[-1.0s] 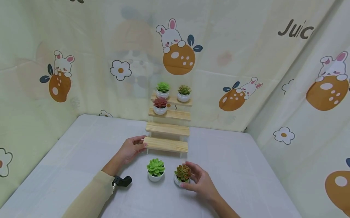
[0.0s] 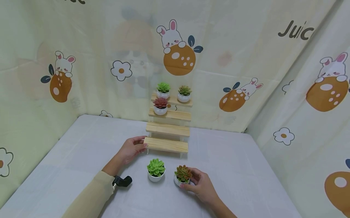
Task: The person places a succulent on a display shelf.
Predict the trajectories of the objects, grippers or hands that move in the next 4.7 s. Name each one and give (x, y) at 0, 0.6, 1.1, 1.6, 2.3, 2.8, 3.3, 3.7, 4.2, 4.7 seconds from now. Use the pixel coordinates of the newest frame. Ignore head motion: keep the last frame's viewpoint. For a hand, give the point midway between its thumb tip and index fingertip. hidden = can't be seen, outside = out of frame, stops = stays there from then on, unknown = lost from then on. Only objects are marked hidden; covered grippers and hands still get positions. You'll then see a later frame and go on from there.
reddish-green succulent in white pot: (183, 176) (182, 169) (181, 161) (181, 155) (182, 149) (182, 143) (182, 135) (183, 129) (184, 121) (183, 114)
right hand: (187, 174) (187, 167) (186, 160) (186, 154) (187, 148) (187, 143) (188, 135) (188, 129) (189, 122) (188, 115)

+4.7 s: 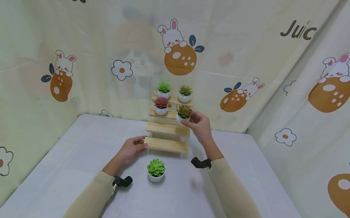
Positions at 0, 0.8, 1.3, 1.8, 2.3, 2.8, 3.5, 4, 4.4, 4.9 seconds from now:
right hand: (189, 115) (189, 108) (188, 110) (188, 110) (191, 112) (193, 120) (183, 145) (172, 165) (166, 169) (162, 168)

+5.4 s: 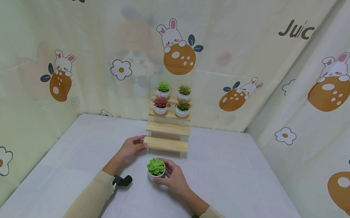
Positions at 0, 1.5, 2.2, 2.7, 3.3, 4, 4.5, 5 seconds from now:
bright green succulent in white pot: (156, 169) (161, 152) (161, 143) (162, 138) (161, 132) (160, 123) stops
right hand: (162, 166) (167, 150) (168, 142) (168, 137) (168, 131) (167, 122) stops

